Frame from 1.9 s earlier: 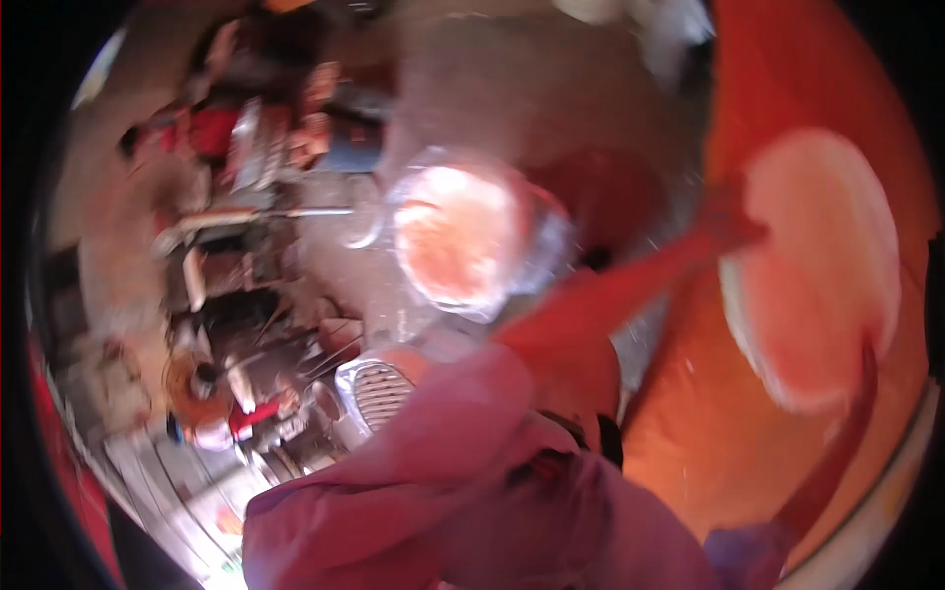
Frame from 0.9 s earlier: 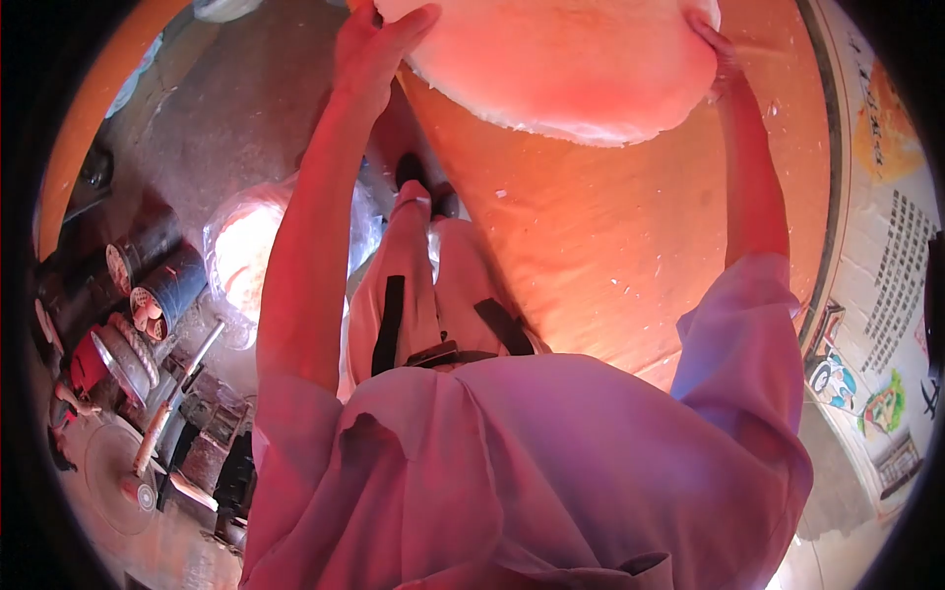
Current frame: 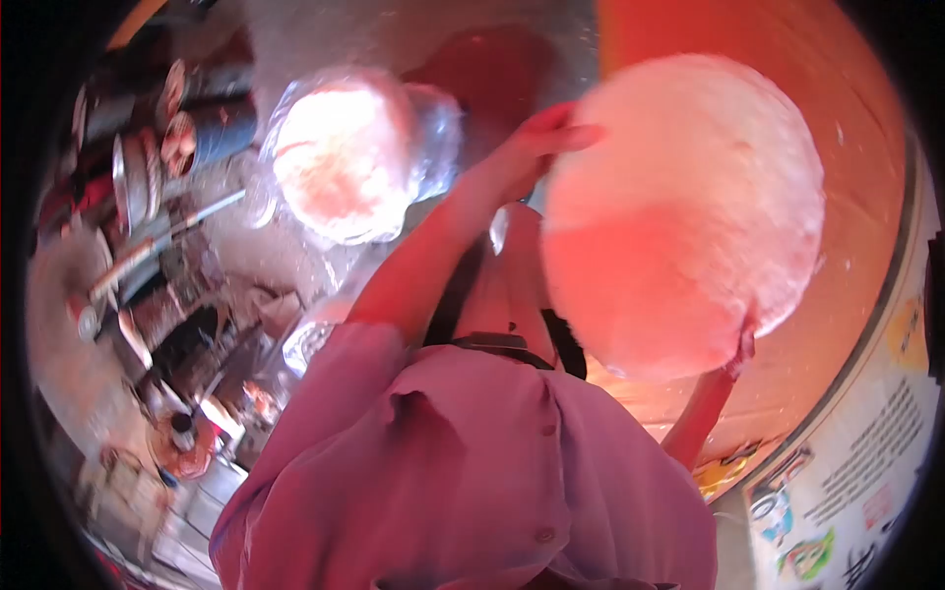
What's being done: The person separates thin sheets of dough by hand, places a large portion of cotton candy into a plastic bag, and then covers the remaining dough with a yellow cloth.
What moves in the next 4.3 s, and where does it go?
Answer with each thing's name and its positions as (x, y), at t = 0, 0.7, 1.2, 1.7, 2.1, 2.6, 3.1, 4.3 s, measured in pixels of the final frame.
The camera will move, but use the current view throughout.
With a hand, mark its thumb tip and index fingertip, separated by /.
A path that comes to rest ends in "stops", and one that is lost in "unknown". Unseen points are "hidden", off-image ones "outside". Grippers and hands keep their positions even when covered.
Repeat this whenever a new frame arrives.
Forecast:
neat round stack of dough sheets: (682, 215) (377, 191) (330, 184) (337, 175) (336, 163) stops
clear plastic bag: (362, 159) (362, 159) (390, 161) (404, 162) (412, 163) (422, 155) (415, 146) (387, 214)
left hand: (599, 137)/(616, 124) (281, 239)/(296, 217) (281, 233)/(287, 224) (295, 220)/(302, 210) (307, 239)/(318, 226) (322, 228)/(333, 217) (334, 220)/(345, 210) (391, 237)/(396, 236)
right hand: (749, 324)/(738, 297) (485, 152)/(496, 123) (345, 128)/(351, 122) (356, 108)/(363, 100) (434, 144)/(437, 145) (450, 146)/(444, 159) (408, 124)/(407, 115) (413, 182)/(412, 183)

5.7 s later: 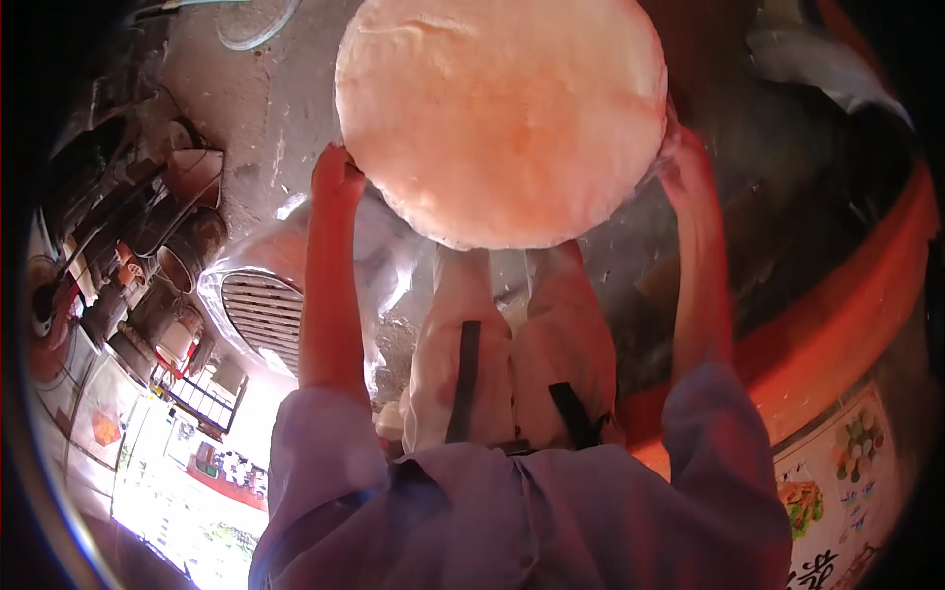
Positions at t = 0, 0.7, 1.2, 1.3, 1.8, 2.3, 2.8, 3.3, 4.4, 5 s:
clear plastic bag: (509, 147) (506, 123) (503, 110) (501, 110) (521, 103) (543, 74) (506, 93) stops
yellow patterned cloth: hidden hidden hidden hidden hidden (429, 543) (429, 543) (440, 552) (464, 556) (421, 575)
left hand: (347, 148)/(351, 134) (340, 42)/(343, 38) (331, 13)/(320, 15) (322, 27)/(311, 31) (329, 169)/(341, 170) (410, 374)/(413, 362) (382, 460)/(382, 451) (449, 525)/(447, 533) (535, 532)/(538, 529) (407, 555)/(408, 555)
right hand: (669, 135)/(666, 127) outside outside outside (680, 115)/(672, 121) (695, 160)/(692, 165) (565, 241)/(574, 250) (334, 416)/(335, 409) (424, 553)/(425, 550) (415, 563)/(420, 561)

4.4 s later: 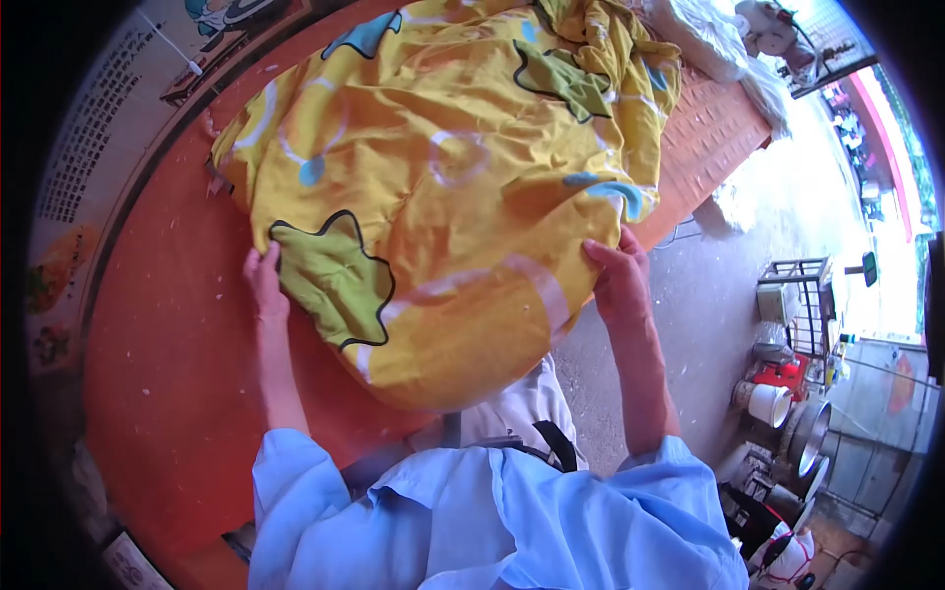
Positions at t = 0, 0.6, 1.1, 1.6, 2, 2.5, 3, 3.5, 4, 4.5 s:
yellow patterned cloth: (450, 192) (648, 115) (587, 150) (620, 98) outside outside stops
loose pile of dough sheets: hidden (385, 201) (385, 201) (385, 201) (385, 201) (385, 201) (385, 201) (465, 221) (469, 217) (444, 183)
left hand: (274, 241)/(274, 232) (643, 263)/(645, 244) (524, 220)/(499, 199) (712, 175)/(704, 151) (649, 161)/(638, 151) (582, 239)/(569, 233) (503, 337)/(501, 326) (550, 329)/(551, 319) (587, 276)/(580, 262) (533, 172)/(509, 150)
right hand: (589, 238)/(592, 215) (669, 158)/(654, 132) (704, 247)/(693, 244) (663, 134)/(640, 129) (728, 11)/outside (572, 104)/(559, 112) (629, 191)/(608, 211) (605, 210)/(595, 222) (615, 177)/(598, 184) (609, 215)/(585, 205)

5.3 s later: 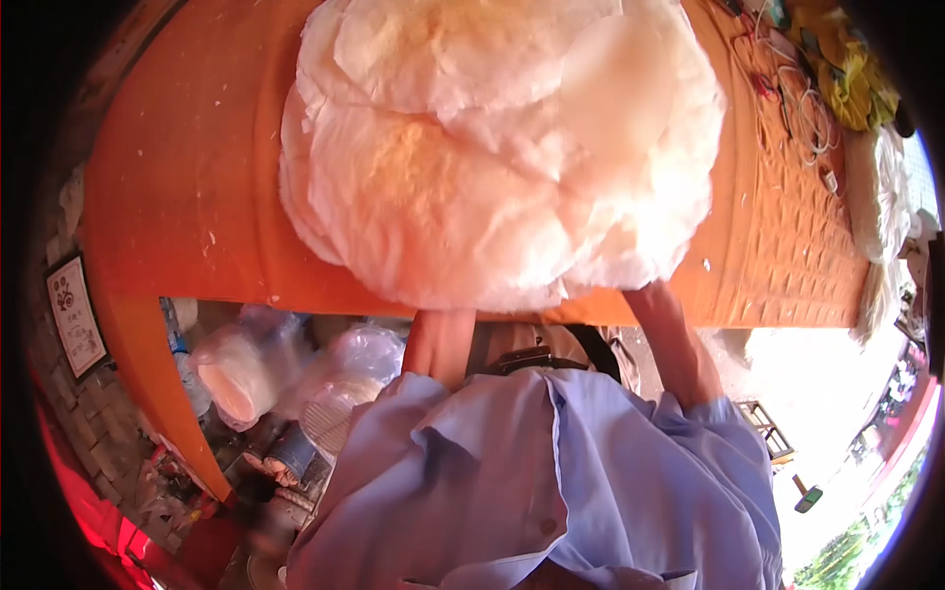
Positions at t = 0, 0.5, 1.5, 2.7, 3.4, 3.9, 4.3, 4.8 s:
loose pile of dough sheets: (499, 140) (475, 135) (179, 236) (400, 180) stops
thin round dough sheet: hidden hidden hidden (516, 139) (507, 100) (528, 144) (758, 73) (472, 128)
thin round dough sheet: hidden hidden hidden hidden hidden (473, 192) (481, 176) (430, 228)
left hand: (450, 213)/(445, 191) (422, 247)/(423, 232) (296, 216)/(308, 194) (405, 258)/(405, 244) (427, 239)/(429, 223) (450, 201)/(455, 184) (417, 212)/(423, 196) (347, 260)/(370, 235)
right hand: (585, 232)/(583, 214) (644, 95)/(641, 71) unknown

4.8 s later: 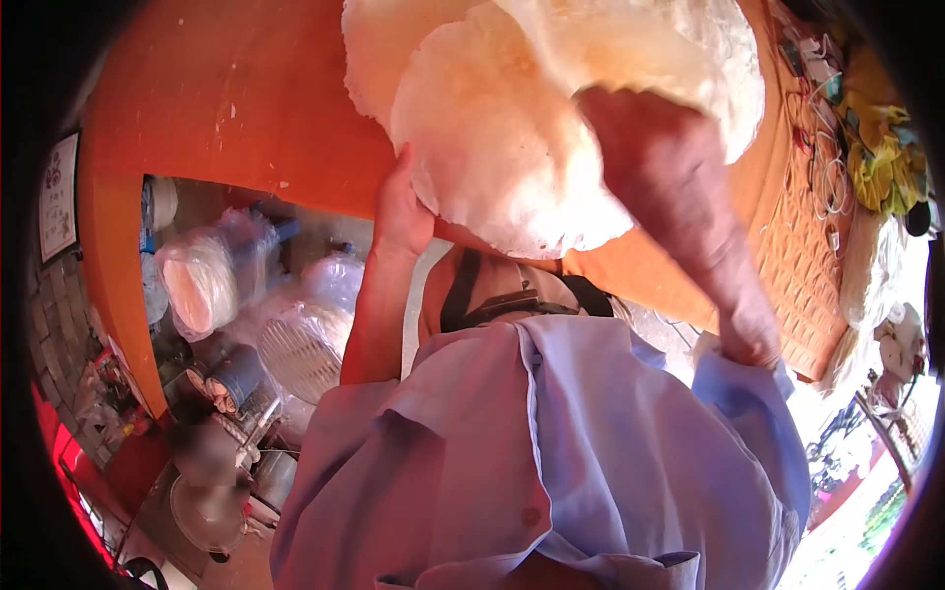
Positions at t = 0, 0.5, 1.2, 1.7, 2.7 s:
thin round dough sheet: (628, 52) (524, 121) (531, 123) hidden (641, 21)
left hand: (406, 143)/(435, 129) (409, 164)/(451, 152) (424, 160)/(460, 143) (518, 76)/(536, 80) (595, 63)/(598, 68)
right hand: (598, 144)/(591, 137) (494, 218)/(497, 215) (558, 244)/(559, 194) unknown

